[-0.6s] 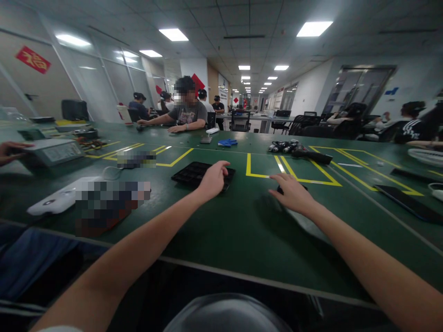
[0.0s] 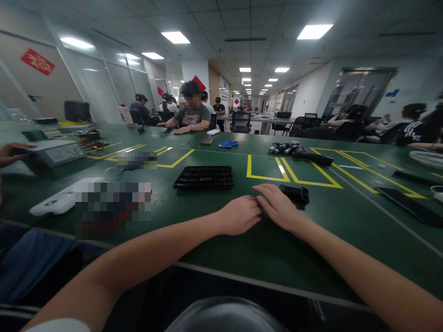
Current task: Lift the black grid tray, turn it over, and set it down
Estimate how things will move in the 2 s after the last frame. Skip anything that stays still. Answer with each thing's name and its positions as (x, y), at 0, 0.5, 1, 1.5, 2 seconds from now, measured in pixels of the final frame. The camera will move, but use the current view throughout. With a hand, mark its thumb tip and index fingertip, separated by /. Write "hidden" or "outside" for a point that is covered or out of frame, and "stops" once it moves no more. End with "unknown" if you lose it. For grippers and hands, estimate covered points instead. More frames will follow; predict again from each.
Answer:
small black stand bracket: (295, 193) (295, 193) (286, 189) stops
left hand: (261, 222)/(262, 215) (269, 246)/(277, 241) (240, 202)/(238, 203) (209, 166)/(208, 172) (212, 184)/(200, 181)
right hand: (259, 199)/(251, 191) (247, 225)/(232, 223) (283, 186)/(285, 185) stops

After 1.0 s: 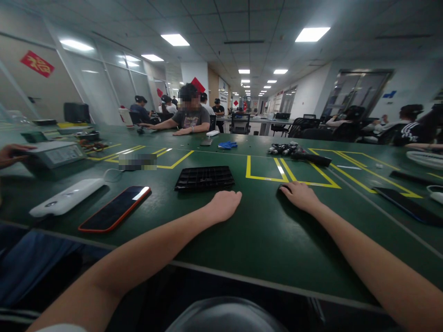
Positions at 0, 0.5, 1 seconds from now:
left hand: (240, 202)/(237, 203) (209, 167)/(208, 173) (212, 184)/(200, 182)

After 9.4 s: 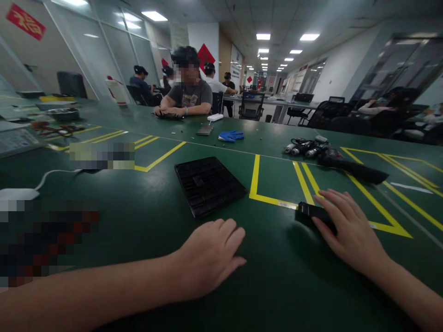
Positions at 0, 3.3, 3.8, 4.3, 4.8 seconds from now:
black grid tray: (210, 184) (275, 229) (275, 229) (251, 200) (222, 185)
small black stand bracket: (314, 217) hidden hidden hidden (282, 202)
left hand: (241, 264)/(243, 248) (246, 210)/(242, 214) (245, 217)/(243, 201) (229, 203)/(225, 191) (219, 196)/(232, 186)

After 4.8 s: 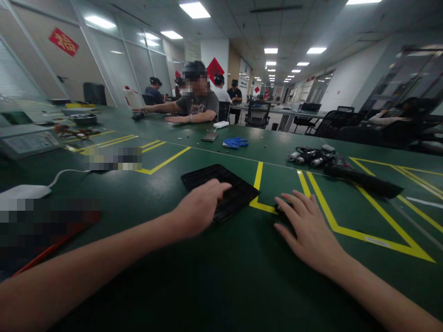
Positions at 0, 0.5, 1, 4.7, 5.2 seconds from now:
black grid tray: (221, 190) (219, 191) (219, 191) (290, 254) (289, 253)
small black stand bracket: (282, 211) (307, 211) (289, 210) hidden hidden
left hand: (217, 201)/(231, 192) (249, 286)/(268, 274) (231, 254)/(238, 253) (255, 221)/(248, 224) (255, 231)/(252, 212)
right hand: (278, 226)/(273, 202) (278, 232)/(267, 209) (287, 216)/(285, 201) unknown

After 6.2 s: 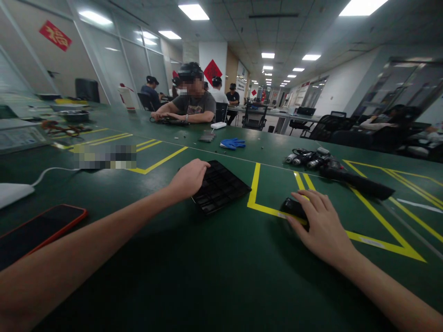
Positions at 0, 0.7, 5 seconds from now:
small black stand bracket: (296, 209) (304, 215) hidden
left hand: (207, 170)/(211, 170) outside/(275, 322) (243, 219)/(243, 218)
right hand: (288, 217)/(291, 195) (258, 314)/(245, 266) unknown

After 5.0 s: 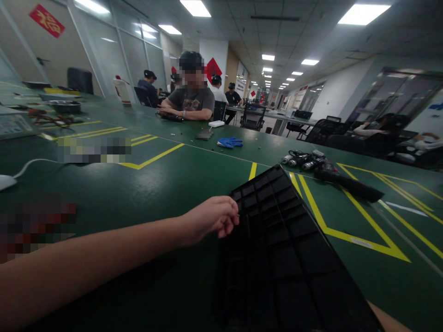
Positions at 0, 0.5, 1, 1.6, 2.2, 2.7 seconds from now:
black grid tray: hidden (285, 258) (240, 201) (209, 185) stops
left hand: (238, 217)/(238, 216) (250, 249)/(249, 210) (225, 202)/(218, 185) (228, 210)/(244, 198) (259, 329)/(297, 324) (253, 285)/(267, 269)

